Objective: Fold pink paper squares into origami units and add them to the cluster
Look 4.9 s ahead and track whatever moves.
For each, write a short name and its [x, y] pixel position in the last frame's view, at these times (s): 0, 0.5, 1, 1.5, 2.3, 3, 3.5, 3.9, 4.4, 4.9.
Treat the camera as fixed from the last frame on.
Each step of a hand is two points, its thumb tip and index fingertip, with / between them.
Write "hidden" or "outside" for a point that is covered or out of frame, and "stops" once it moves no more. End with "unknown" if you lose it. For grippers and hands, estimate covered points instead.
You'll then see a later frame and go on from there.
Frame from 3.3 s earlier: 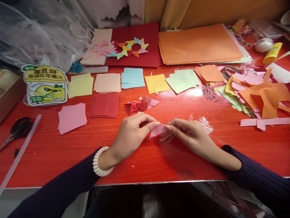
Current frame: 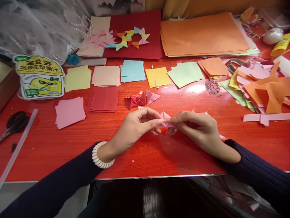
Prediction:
pink folded origami unit: [164, 120] [164, 121] [163, 121] [163, 122] [162, 123] [157, 137] [157, 137] [160, 136] [164, 125] [163, 125]
left hand: [165, 121]/[162, 121] [167, 121]/[167, 125] [166, 122]/[166, 125] [166, 121]/[165, 124] [166, 125]/[162, 128] [166, 128]/[154, 138] [165, 134]/[152, 142] [167, 130]/[158, 138] [162, 119]/[163, 111] [165, 124]/[163, 126]
right hand: [175, 125]/[170, 125] [176, 127]/[169, 128] [168, 122]/[160, 124] [167, 122]/[160, 126] [166, 124]/[168, 127] [163, 135]/[166, 139] [163, 133]/[165, 138] [167, 126]/[167, 133] [163, 130]/[164, 140] [163, 132]/[163, 132]

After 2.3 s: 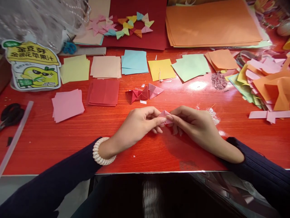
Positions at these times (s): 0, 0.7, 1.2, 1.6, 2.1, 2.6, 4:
pink folded origami unit: [166, 118] [160, 133] [160, 132] [163, 132] [168, 120] [166, 120] [169, 122]
left hand: [170, 120]/[165, 124] [170, 123]/[157, 133] [168, 130]/[155, 138] [171, 125]/[161, 134] [166, 113]/[168, 105] [169, 119]/[167, 121] [165, 119]/[175, 116]
right hand: [170, 120]/[171, 123] [166, 131]/[169, 134] [167, 129]/[168, 134] [171, 121]/[170, 129] [168, 125]/[167, 136] [166, 127]/[166, 127] [172, 120]/[171, 123]

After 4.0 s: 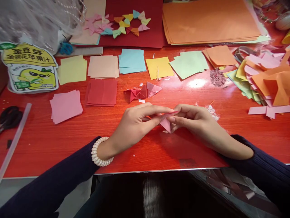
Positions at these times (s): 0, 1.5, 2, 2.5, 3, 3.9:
pink folded origami unit: [167, 121] [167, 122] [163, 119] [161, 122] [165, 128] [164, 116]
left hand: [164, 118]/[174, 114] [166, 126]/[169, 120] [165, 120]/[165, 119] [169, 124]/[164, 125] [166, 124]/[160, 129] [164, 118]/[159, 122]
right hand: [170, 118]/[169, 121] [171, 122]/[168, 120] [168, 126]/[166, 124] [167, 131]/[169, 134] [165, 135]/[169, 136] [169, 125]/[171, 129]

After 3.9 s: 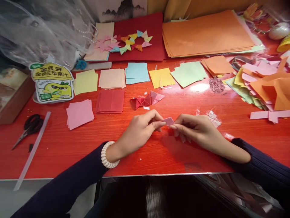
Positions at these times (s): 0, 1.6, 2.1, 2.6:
pink folded origami unit: [168, 122] [167, 104] stops
orange paper square: [218, 65] [218, 65] [218, 64] [230, 57]
left hand: [168, 124]/[163, 128] [133, 96]/[133, 97] [137, 100]/[136, 101] [140, 102]/[139, 103]

